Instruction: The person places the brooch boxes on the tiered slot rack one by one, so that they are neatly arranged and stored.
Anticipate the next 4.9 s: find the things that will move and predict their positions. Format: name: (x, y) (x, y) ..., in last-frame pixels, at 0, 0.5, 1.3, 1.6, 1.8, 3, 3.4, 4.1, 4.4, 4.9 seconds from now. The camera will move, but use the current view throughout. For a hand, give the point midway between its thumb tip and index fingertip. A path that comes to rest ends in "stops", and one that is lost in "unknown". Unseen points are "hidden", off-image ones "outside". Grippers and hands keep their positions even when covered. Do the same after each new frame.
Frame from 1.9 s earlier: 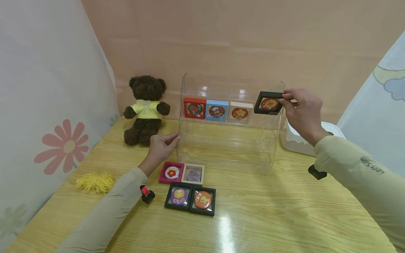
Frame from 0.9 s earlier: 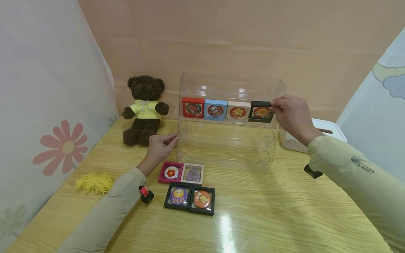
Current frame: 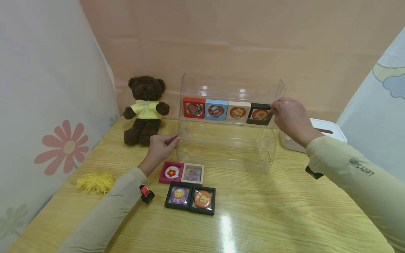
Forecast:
black brooch box with orange badge: (202, 200) (202, 200) (202, 200) (202, 199) (203, 199) (221, 200) (227, 188) (227, 166) (227, 153) (220, 141)
right hand: (277, 110) (254, 138) (216, 196) (212, 200) (213, 201) (231, 193) (237, 183) (241, 165) (242, 154) (235, 142)

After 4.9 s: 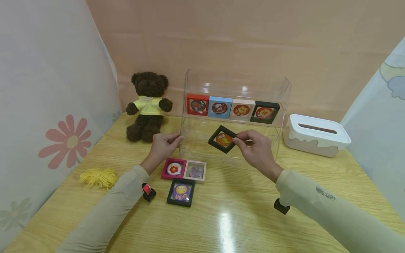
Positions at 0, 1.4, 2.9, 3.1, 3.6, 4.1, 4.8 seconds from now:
black brooch box with orange badge: (223, 139) (203, 124) (195, 129) stops
right hand: (239, 140) (213, 120) (207, 127) (208, 135) (206, 169) stops

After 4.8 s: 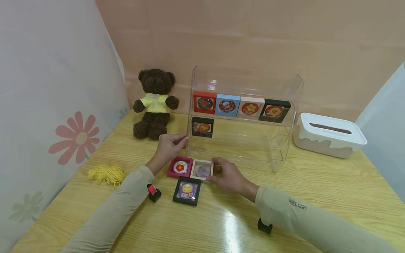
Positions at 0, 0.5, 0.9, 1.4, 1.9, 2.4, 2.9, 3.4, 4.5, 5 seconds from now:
cream brooch box with purple badge: (202, 169) (203, 169) (204, 169) (203, 170) (205, 170) (210, 166) (216, 153) (222, 139) (228, 124) (225, 128)
right hand: (212, 170) (212, 170) (213, 170) (214, 167) (216, 166) (221, 161) (227, 149) (235, 134) (240, 118) (237, 123)

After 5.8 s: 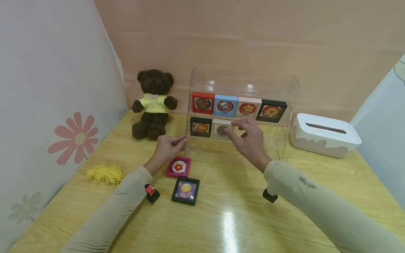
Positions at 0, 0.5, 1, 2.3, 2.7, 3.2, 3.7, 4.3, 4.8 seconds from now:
black brooch box with purple and yellow badge: (185, 190) (185, 190) (185, 190) (189, 191) (191, 194) (198, 198) (208, 198) (224, 185) (237, 163)
right hand: (231, 128) (210, 173) (203, 192) (199, 193) (201, 197) (209, 197) (221, 193) (238, 182) (253, 163)

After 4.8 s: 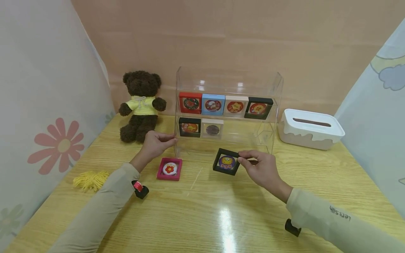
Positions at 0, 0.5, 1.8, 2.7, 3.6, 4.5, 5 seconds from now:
black brooch box with purple and yellow badge: (227, 162) (238, 142) (235, 125) (233, 130) stops
right hand: (242, 160) (254, 140) (253, 120) (248, 126) (222, 152) (184, 179) (178, 173)

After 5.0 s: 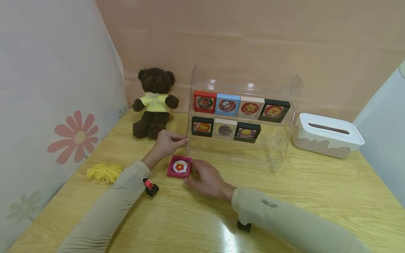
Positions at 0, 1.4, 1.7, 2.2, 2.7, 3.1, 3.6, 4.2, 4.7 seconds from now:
pink brooch box with flower badge: (180, 167) (195, 181) (206, 182) (228, 182) (248, 172) (257, 167) (265, 159) (272, 148) (283, 132)
right hand: (189, 171) (205, 181) (217, 181) (241, 180) (263, 170) (272, 165) (281, 156) (290, 145) (303, 128)

